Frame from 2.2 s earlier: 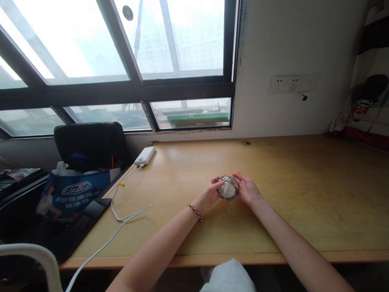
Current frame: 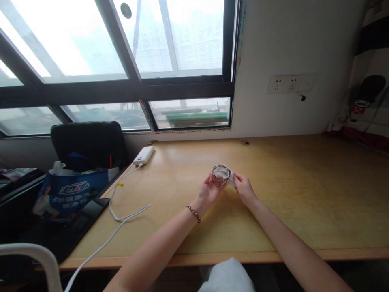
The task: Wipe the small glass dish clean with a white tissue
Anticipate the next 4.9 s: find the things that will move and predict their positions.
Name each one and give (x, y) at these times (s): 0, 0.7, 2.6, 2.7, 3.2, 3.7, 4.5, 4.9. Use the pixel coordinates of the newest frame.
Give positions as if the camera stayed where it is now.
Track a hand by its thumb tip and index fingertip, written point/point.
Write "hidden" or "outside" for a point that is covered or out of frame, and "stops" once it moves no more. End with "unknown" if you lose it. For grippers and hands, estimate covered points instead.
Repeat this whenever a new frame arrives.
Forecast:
small glass dish: (221, 175) (231, 175) (224, 192) (224, 191) (222, 174) (216, 173) (209, 173) (211, 177)
white tissue: (230, 178) (226, 172) (219, 181) (219, 178) (232, 181) (225, 167) (218, 176) (219, 169)
left hand: (213, 173)/(218, 171) (219, 176)/(227, 180) (220, 180)/(222, 183) (220, 180)/(222, 184) (214, 173)/(220, 177) (206, 172)/(213, 177) (203, 173)/(206, 176) (202, 172)/(209, 179)
right hand: (231, 175)/(228, 170) (237, 172)/(235, 171) (228, 181)/(218, 179) (229, 178)/(220, 176) (233, 174)/(225, 172) (225, 183)/(225, 169) (215, 193)/(213, 179) (218, 188)/(216, 174)

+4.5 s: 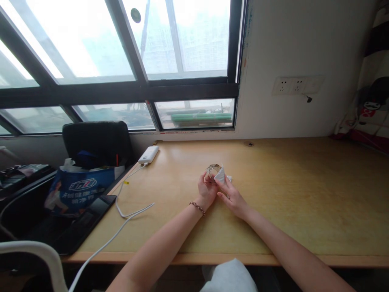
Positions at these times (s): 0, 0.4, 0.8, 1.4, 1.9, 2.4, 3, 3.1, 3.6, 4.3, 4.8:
small glass dish: (213, 174) (215, 178) (222, 184) (220, 182) (217, 179) (218, 180) (222, 182) (222, 182) (226, 183) (218, 174) (219, 176)
white tissue: (222, 176) (224, 169) (227, 169) (226, 169) (224, 171) (224, 172) (227, 170) (225, 171) (231, 170) (222, 172) (226, 167)
left hand: (207, 173)/(210, 176) (206, 172)/(213, 179) (216, 174)/(220, 183) (214, 173)/(217, 182) (211, 172)/(216, 178) (212, 172)/(216, 177) (216, 173)/(220, 181) (218, 174)/(221, 180) (219, 174)/(223, 180) (211, 172)/(217, 176) (211, 172)/(217, 176)
right hand: (219, 193)/(217, 179) (222, 189)/(220, 174) (227, 186)/(223, 173) (227, 185)/(225, 172) (226, 186)/(220, 176) (223, 189)/(218, 177) (228, 185)/(224, 173) (226, 188)/(220, 177) (233, 180)/(228, 172) (220, 192)/(216, 177) (227, 185)/(224, 171)

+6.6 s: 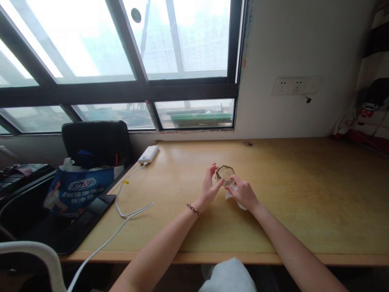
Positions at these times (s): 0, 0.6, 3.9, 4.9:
small glass dish: (226, 176) (226, 175) (280, 159) (280, 159)
white tissue: (235, 195) (236, 197) (241, 182) (228, 178)
left hand: (226, 182)/(220, 168) (228, 183)/(222, 168) (227, 184)/(233, 180) (220, 176)/(221, 175)
right hand: (227, 187)/(229, 181) (227, 186)/(229, 181) (239, 167)/(238, 166) (237, 178)/(236, 176)

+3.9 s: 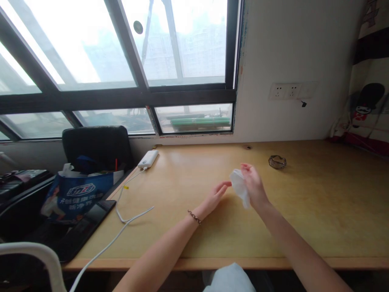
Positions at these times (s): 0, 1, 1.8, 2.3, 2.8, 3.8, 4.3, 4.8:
white tissue: (240, 187) (228, 182) (229, 185) (227, 186) (233, 202) (231, 186) stops
left hand: (227, 188)/(233, 184) (219, 180)/(221, 179) (216, 190)/(221, 188) (219, 180)/(220, 181) (229, 191)/(228, 193) (221, 183)/(222, 186) (232, 199)/(238, 197) (224, 190)/(229, 190)
right hand: (238, 171)/(237, 170) (237, 182)/(236, 180) (235, 180)/(240, 182) (233, 182)/(238, 183) (229, 190)/(229, 191) (239, 181)/(240, 177) (237, 186)/(235, 187) (240, 183)/(238, 186)

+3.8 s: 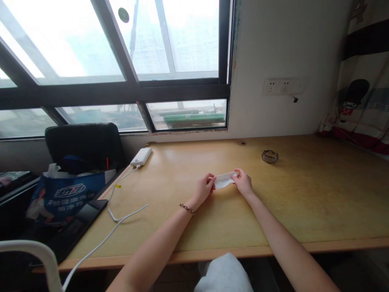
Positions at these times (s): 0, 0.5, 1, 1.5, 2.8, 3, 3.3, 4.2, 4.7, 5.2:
white tissue: (224, 180) (226, 181) (226, 180) (249, 182) (279, 179) stops
left hand: (215, 178)/(215, 181) (225, 193)/(231, 190) (218, 185)/(223, 184) (218, 186)/(220, 188) (216, 177)/(215, 169) (218, 180)/(222, 175) (220, 182)/(223, 180) stops
right hand: (232, 176)/(234, 171) (231, 180)/(229, 181) (233, 178)/(232, 180) (245, 192)/(243, 188) (211, 180)/(210, 169) (213, 183)/(207, 176) (213, 182)/(207, 180) stops

